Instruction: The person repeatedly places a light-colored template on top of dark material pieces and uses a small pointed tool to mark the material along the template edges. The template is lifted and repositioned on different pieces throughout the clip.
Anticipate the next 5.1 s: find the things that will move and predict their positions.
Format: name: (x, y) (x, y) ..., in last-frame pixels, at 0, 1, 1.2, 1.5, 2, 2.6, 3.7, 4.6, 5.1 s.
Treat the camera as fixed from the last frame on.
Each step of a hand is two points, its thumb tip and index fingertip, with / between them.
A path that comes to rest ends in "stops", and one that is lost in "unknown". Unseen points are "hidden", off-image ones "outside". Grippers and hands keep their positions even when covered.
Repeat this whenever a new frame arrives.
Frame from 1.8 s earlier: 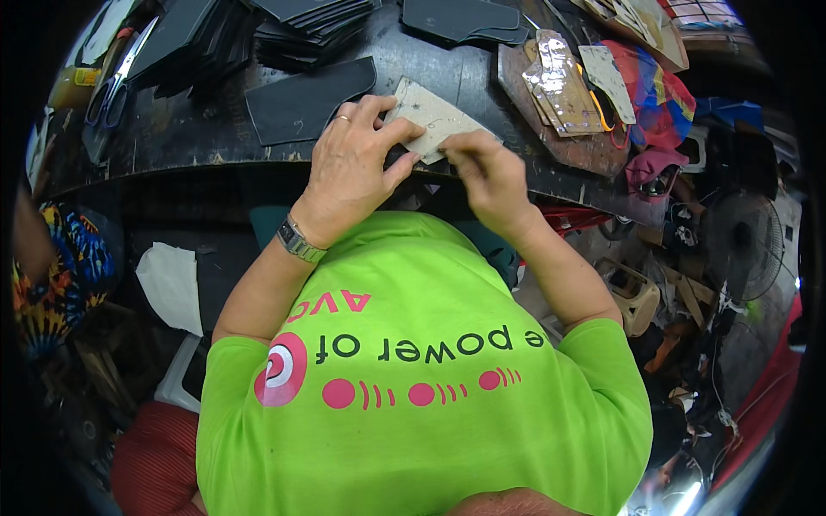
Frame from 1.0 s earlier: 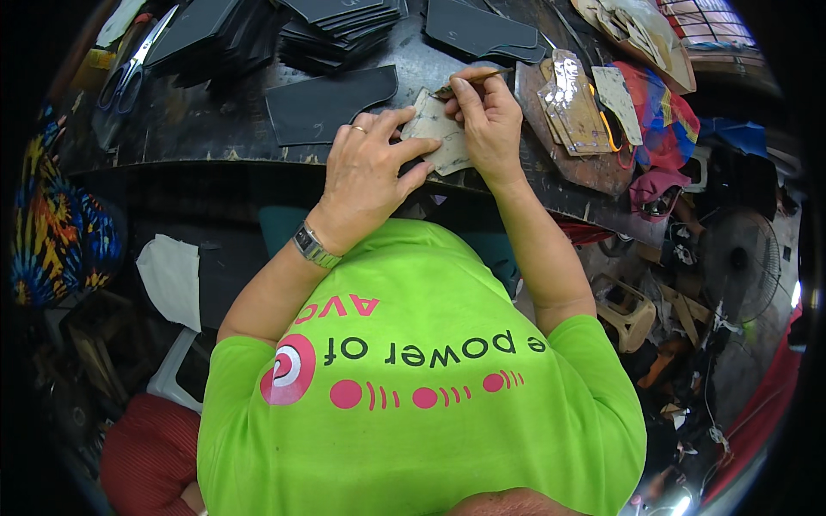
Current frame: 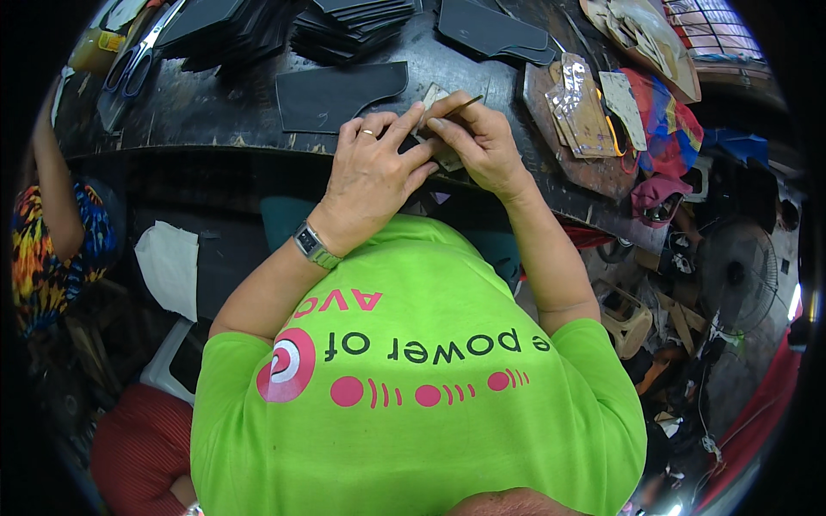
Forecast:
light-colored pattern template: (436, 123) (435, 111) (433, 124) (453, 130) (490, 121) (639, 105) (454, 178) (460, 131) (450, 128)
thin pointed marking tool: (454, 110) (456, 104) (457, 103) (483, 104) (522, 107) hidden (485, 145) hidden hidden
dark material piece: hidden hidden hidden hidden (480, 155) (556, 106) stops
dark material piece: (489, 28) (489, 28) (489, 28) (489, 28) (489, 28) (489, 28) (501, 30) (422, 135) hidden
left hand: (423, 169)/(428, 148) (420, 174)/(434, 140) (421, 173)/(437, 140) (423, 174)/(441, 134) (429, 175)/(439, 131) (426, 171)/(435, 151) (476, 47)/(474, 37) (413, 152)/(422, 104) (407, 131)/(417, 113)
right hand: (433, 123)/(428, 117) (436, 130)/(437, 115) (445, 108)/(446, 96) (486, 128)/(496, 105) (518, 131)/(524, 126) (643, 116)/(639, 106) (487, 167)/(482, 150) (495, 135)/(494, 115) (486, 133)/(485, 116)

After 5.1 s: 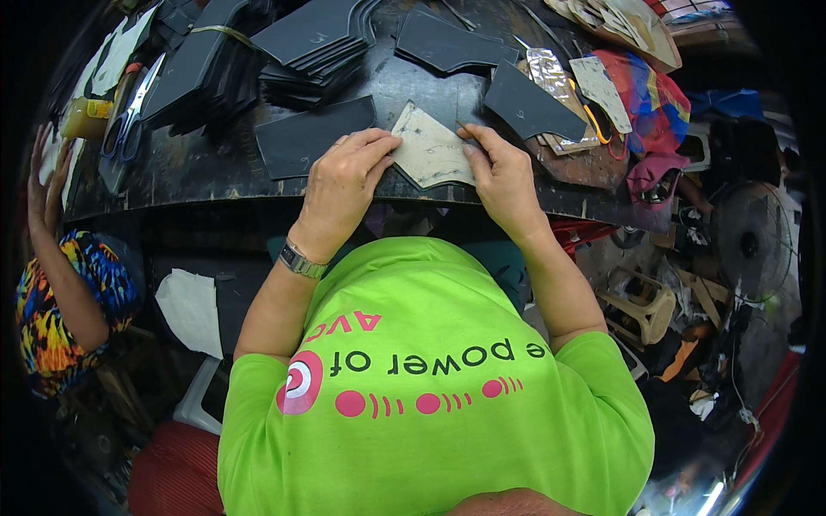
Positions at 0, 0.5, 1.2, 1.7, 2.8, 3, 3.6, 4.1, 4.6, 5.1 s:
thin pointed marking tool: hidden (461, 133) (477, 168) (538, 141) (541, 154) (541, 157) (530, 160) (522, 163) (503, 164) (485, 165)
left hand: (388, 159)/(394, 140) (401, 175)/(410, 152) (412, 186)/(425, 166) (410, 186)/(423, 167) stops
right hand: (466, 147)/(463, 130) (463, 150)/(463, 138) (474, 192)/(485, 158) (522, 142)/(509, 146) (480, 193)/(485, 172) (536, 150)/(517, 152) (491, 193)/(483, 184) (506, 166)/(498, 165) (477, 187)/(474, 184) (461, 181)/(458, 173)

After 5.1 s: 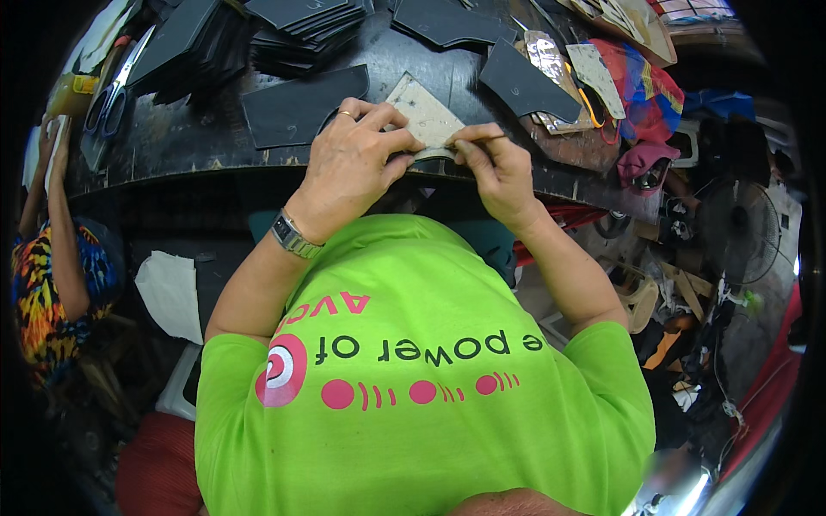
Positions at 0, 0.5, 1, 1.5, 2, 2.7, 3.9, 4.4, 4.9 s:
light-colored pattern template: (425, 119) (421, 114) (420, 120) (421, 115) (407, 120) (419, 125) (432, 125) (519, 91) (463, 6)
thin pointed marking tool: (478, 141) (460, 134) (462, 130) (434, 148) (442, 112) (452, 66) (470, 105) (485, 35) outside
dark material piece: (524, 85) (524, 85) (524, 85) (524, 85) (524, 85) (524, 85) (524, 85) (509, 117) (453, 47)
dark material piece: hidden hidden hidden hidden hidden hidden (433, 162) (503, 106) (446, 32)
left hand: (400, 160)/(411, 144) (397, 151)/(413, 132) (401, 151)/(415, 79) (395, 151)/(407, 76) (399, 154)/(401, 71) (399, 151)/(395, 68) (402, 154)/(397, 81) (418, 159)/(430, 124) (275, 120)/(245, 88)
right hand: (452, 157)/(450, 147) (441, 139)/(434, 136) (443, 137)/(437, 135) (424, 146)/(417, 141) (414, 102)/(412, 97) (431, 65)/(424, 65) (442, 136)/(460, 115) (535, 99)/(542, 83) (472, 7)/(474, 2)

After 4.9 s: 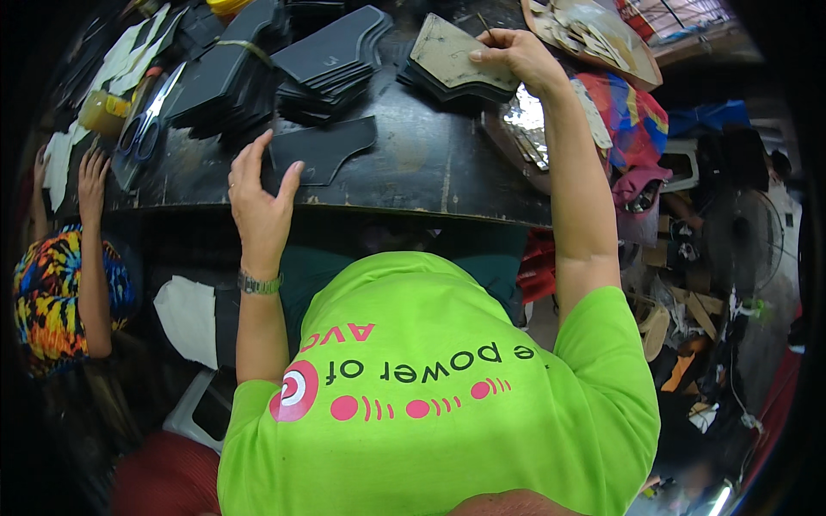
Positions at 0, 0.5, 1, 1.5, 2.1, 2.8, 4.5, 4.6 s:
light-colored pattern template: (458, 57) (440, 46) (437, 54) (458, 44) (409, 162) stops
thin pointed marking tool: (485, 26) hidden hidden hidden (413, 132) (409, 153) (444, 172) (444, 171)
dark material piece: (441, 85) (439, 68) stops
dark material piece: (321, 151) (328, 155) (382, 177) (398, 175) (375, 132) hidden hidden hidden
left hand: (297, 163)/(271, 132) (308, 173)/(289, 135) (358, 196)/(350, 154) (371, 201)/(373, 159) (370, 172)/(370, 147) (365, 168)/(371, 146) (376, 191)/(383, 176) (377, 192)/(383, 177)
right hand: (466, 57)/(468, 52) (461, 42)/(463, 29) (454, 46)/(455, 37) (480, 36)/(480, 33) (431, 149)/(431, 135) (424, 146)/(427, 135) (453, 192)/(455, 165) (453, 192)/(455, 165)

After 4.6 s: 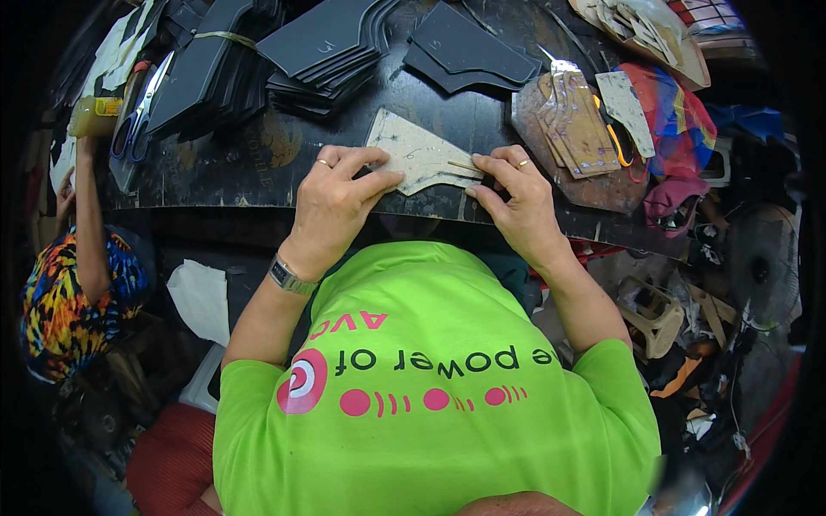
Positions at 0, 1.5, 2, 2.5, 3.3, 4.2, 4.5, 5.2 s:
light-colored pattern template: (418, 155) (425, 153) (423, 151) (422, 149) (410, 146) (401, 147) (408, 148) (392, 130)
thin pointed marking tool: (465, 166) (504, 169) hidden hidden (466, 135) (420, 91) (420, 96) (407, 132)
left hand: (388, 188)/(395, 173) (392, 183)/(411, 158) (394, 185)/(408, 160) (398, 183)/(403, 146) (394, 180)/(399, 147) (398, 182)/(395, 159) (397, 182)/(396, 156) (395, 186)/(395, 169)
right hand: (473, 190)/(477, 161) (487, 171)/(484, 164) (470, 177)/(467, 174) (456, 170)/(453, 166) (438, 151)/(435, 146) (400, 104)/(400, 98) (406, 98)/(408, 98) (389, 154)/(383, 147)

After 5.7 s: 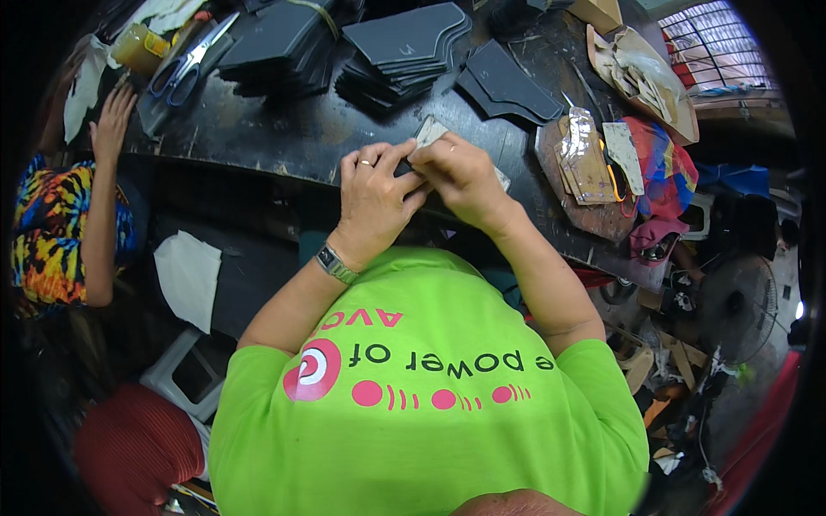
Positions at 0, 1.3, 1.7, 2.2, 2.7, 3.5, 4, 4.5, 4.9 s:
light-colored pattern template: (432, 134) (504, 76) (530, 97) (428, 167) (432, 162) (438, 163) stops
thin pointed marking tool: hidden hidden (577, 106) (458, 146) (465, 139) (485, 169) (482, 163) (510, 162) (532, 168)
dark material piece: hidden (497, 104) (505, 78) stops
dark material piece: (401, 35) (416, 19) (441, 171) hidden hidden hidden hidden hidden hidden
left hand: (422, 191)/(425, 174) (399, 45)/outside (420, 167)/(430, 119) (392, 185)/(396, 166) (395, 179)/(400, 164) (412, 192)/(427, 174) (407, 196)/(432, 180) (402, 194)/(437, 181) (413, 192)/(439, 180)
right hand: (423, 167)/(421, 159) (536, 80)/(541, 79) (566, 117)/(566, 103) (464, 161)/(464, 147) (465, 156)/(462, 144) (485, 194)/(488, 165) (487, 189)/(491, 162) (511, 164)/(509, 154) (516, 168)/(510, 159)

